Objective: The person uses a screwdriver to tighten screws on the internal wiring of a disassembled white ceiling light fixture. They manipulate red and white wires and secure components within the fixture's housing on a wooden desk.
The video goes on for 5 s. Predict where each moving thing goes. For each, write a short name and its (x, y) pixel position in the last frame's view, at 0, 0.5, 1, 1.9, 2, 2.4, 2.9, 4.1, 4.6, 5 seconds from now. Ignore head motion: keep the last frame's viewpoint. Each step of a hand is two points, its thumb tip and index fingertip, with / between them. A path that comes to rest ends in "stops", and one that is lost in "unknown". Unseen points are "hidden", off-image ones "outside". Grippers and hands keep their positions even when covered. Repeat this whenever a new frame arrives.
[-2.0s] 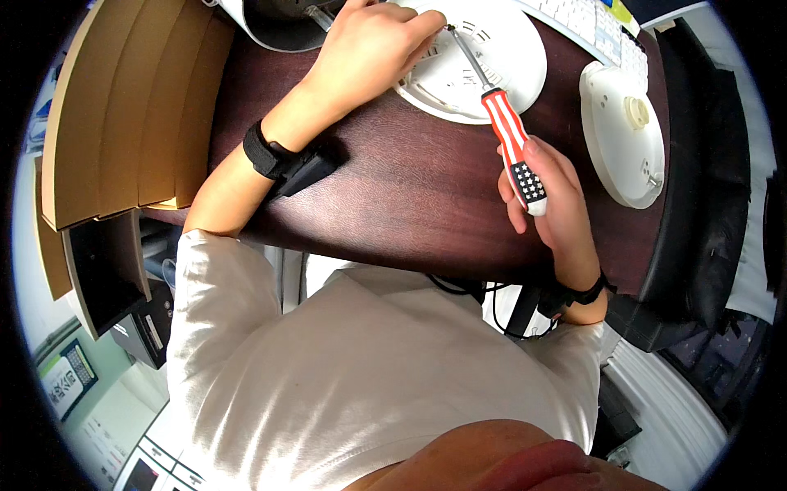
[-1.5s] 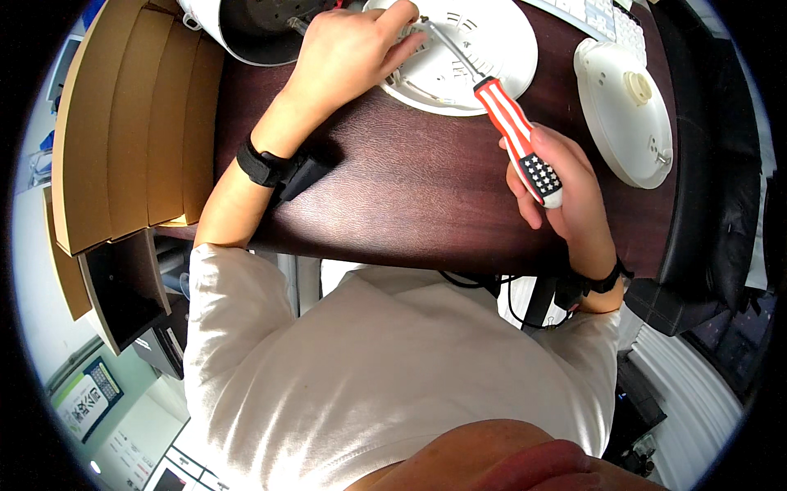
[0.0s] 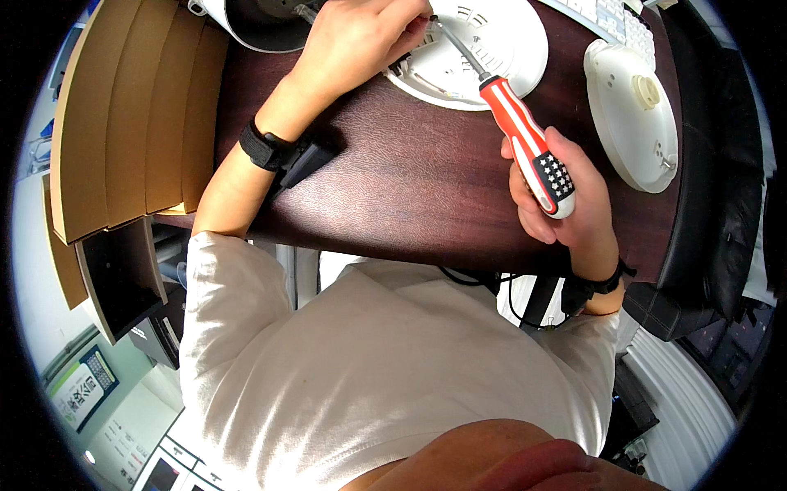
thin red and white wires with metal terminal: (433, 18) (431, 18) (429, 15) (433, 17) (432, 17) (433, 18) (435, 3) (427, 2) stops
left hand: (426, 28)/(424, 15) (427, 29)/(421, 18) (425, 27)/(420, 12) (425, 26)/(426, 13) (425, 28)/(426, 15) (429, 29)/(427, 15) (418, 7)/outside outside/(435, 9) stops

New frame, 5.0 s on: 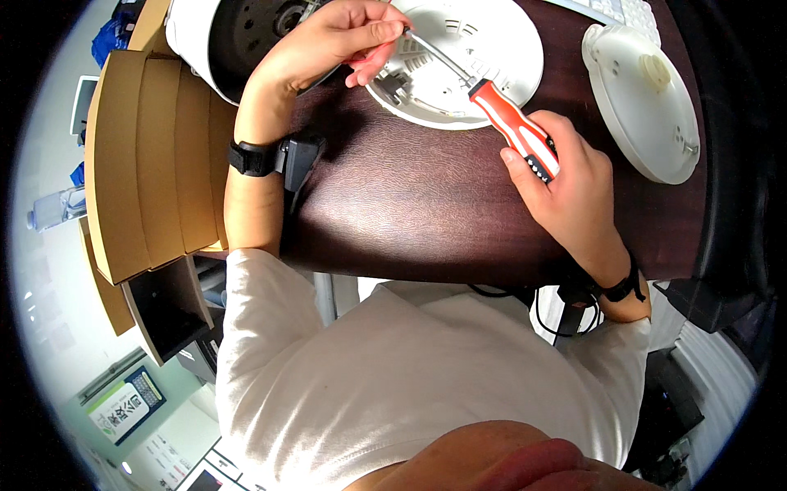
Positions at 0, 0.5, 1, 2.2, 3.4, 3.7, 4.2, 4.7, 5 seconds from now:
stars-and-stripes screwdriver: (498, 104) (487, 103) (491, 102) (495, 101) (506, 106) (502, 110) (499, 120) (490, 82) (484, 79)
thin red and white wires with metal terminal: (405, 28) (410, 16) (409, 16) (421, 14) (418, 15) (425, 16) (430, 31) outside outside
left hand: (404, 24)/(411, 35) (404, 16)/(411, 28) (402, 15)/(413, 22) (412, 17)/(427, 25) (418, 19)/(436, 17) (422, 20)/(438, 21) (427, 32)/(443, 34) outside/(429, 0) outside/(416, 1)
right hand: (504, 154)/(531, 121) (518, 135)/(498, 156) (528, 128)/(501, 154) (536, 126)/(504, 147) (537, 113)/(494, 137) (527, 118)/(489, 134) (498, 95)/(483, 118) (445, 11)/(454, 50) (441, 6)/(451, 44)

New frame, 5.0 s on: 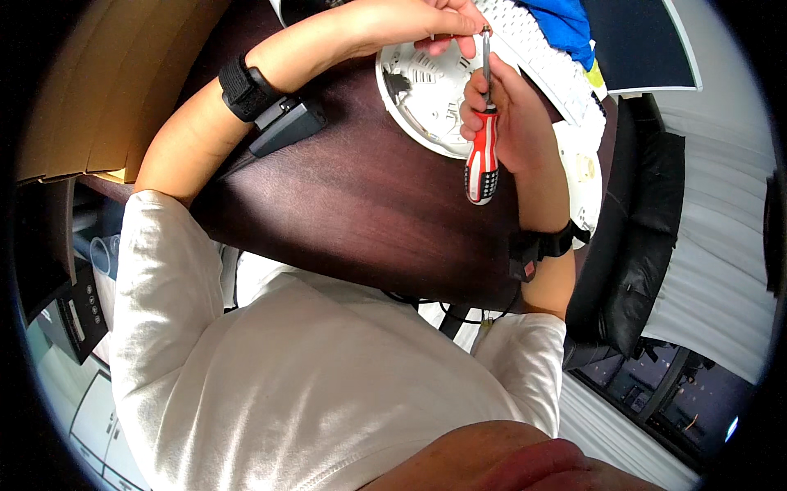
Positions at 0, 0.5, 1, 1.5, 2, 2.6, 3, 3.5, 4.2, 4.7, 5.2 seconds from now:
stars-and-stripes screwdriver: (486, 125) (493, 128) (495, 124) (495, 121) (505, 138) (503, 144) (508, 139) (505, 150) (503, 123) stops
thin red and white wires with metal terminal: (484, 29) (489, 25) (488, 30) (491, 28) (479, 52) (468, 65) (479, 51) (473, 48) (475, 24) (471, 32) (479, 18)
left hand: (481, 25)/(480, 39) (485, 25)/(484, 33) (484, 31)/(478, 38) (486, 28)/(482, 41) (474, 47)/(468, 56) (461, 66)/(461, 71) (471, 52)/(462, 62) (474, 50)/(463, 63) (476, 26)/(461, 45) (471, 37)/(460, 54) (475, 28)/(471, 39)
right hand: (494, 56)/(477, 86) (501, 50)/(486, 83) (504, 33)/(485, 76) (504, 24)/(514, 80) (483, 43)/(516, 101) (473, 65)/(504, 118) (493, 60)/(493, 103) (490, 69)/(482, 108) (466, 56)/(476, 61) (478, 35)/(473, 33) (483, 18)/(473, 31)

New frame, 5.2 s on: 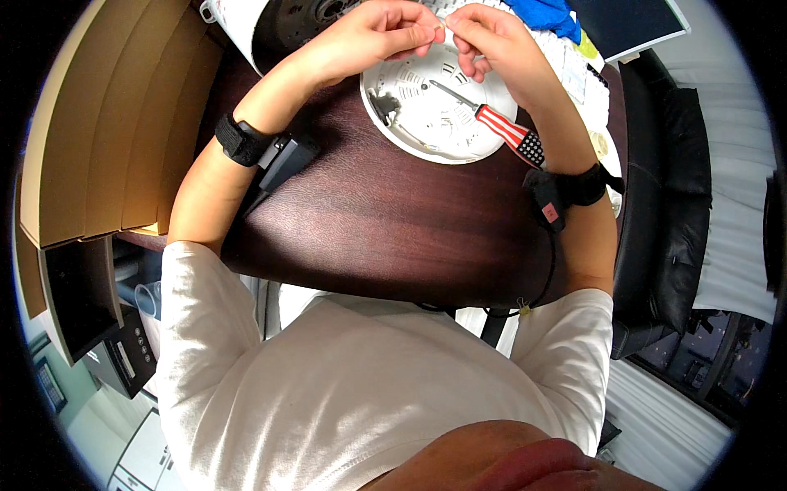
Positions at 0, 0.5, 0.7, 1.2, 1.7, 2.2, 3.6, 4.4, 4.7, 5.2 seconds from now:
thin red and white wires with metal terminal: (441, 23) (444, 37) (444, 42) (441, 42) (446, 36) (447, 33) (443, 28) (441, 35) (441, 29) (448, 26)
left hand: (438, 35)/(441, 46) (438, 45)/(443, 53) (440, 50)/(443, 57) (439, 48)/(442, 56) (440, 43)/(442, 54) (440, 39)/(441, 51) (439, 28)/(439, 42) (439, 34)/(442, 31) stops
right hand: (446, 22)/(443, 36) (449, 37)/(452, 56) (451, 39)/(460, 55) (441, 33)/(446, 60) (458, 38)/(454, 38) (452, 37)/(444, 41) (430, 81)/(432, 75) (451, 36)/(452, 56) (448, 34)/(432, 44) (459, 27)/(442, 35)

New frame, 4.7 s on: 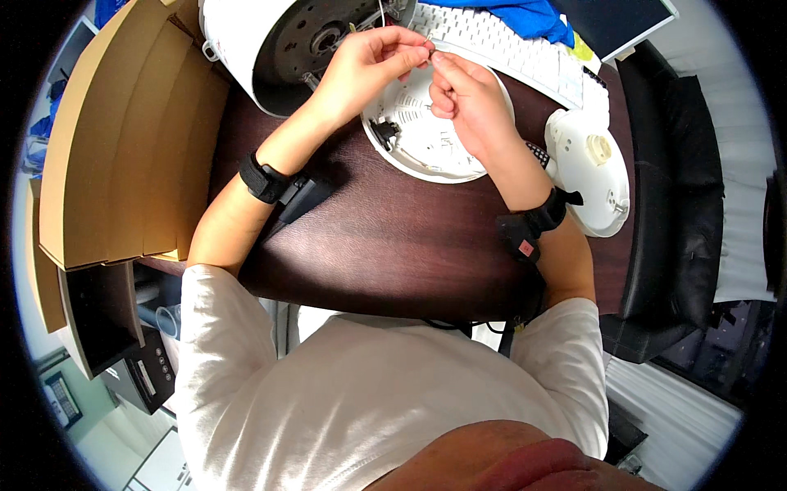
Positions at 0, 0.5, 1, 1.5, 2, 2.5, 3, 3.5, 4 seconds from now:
left hand: (423, 53)/(429, 51) (425, 55)/(432, 48) (424, 58)/(431, 54) (428, 60)/(431, 58) (428, 61)/(430, 57) (431, 66)/(429, 66) (430, 65)/(430, 65) (429, 64)/(429, 64) (429, 59)/(427, 57)
right hand: (437, 56)/(424, 67) (447, 48)/(432, 57) (441, 53)/(436, 54) (443, 54)/(438, 57) (444, 61)/(447, 64) (443, 68)/(443, 73) (447, 60)/(445, 63) (441, 60)/(435, 64) (440, 61)/(434, 62)

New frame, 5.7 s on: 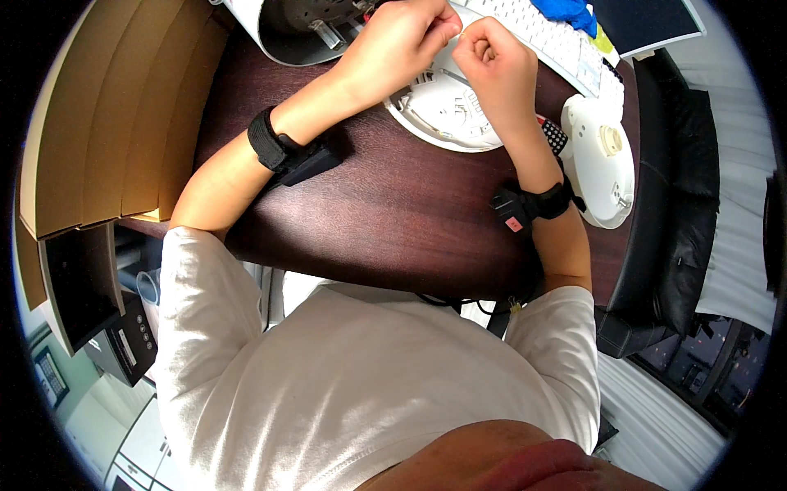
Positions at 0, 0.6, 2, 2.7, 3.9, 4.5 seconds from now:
thin red and white wires with metal terminal: (460, 36) (463, 38) (468, 24) (468, 21) (468, 32) (477, 26)
right hand: (457, 42)/(470, 47) (461, 42)/(472, 47) (477, 25)/(458, 42) (474, 28)/(466, 31) (472, 46)/(480, 51) (478, 29)/(475, 32)

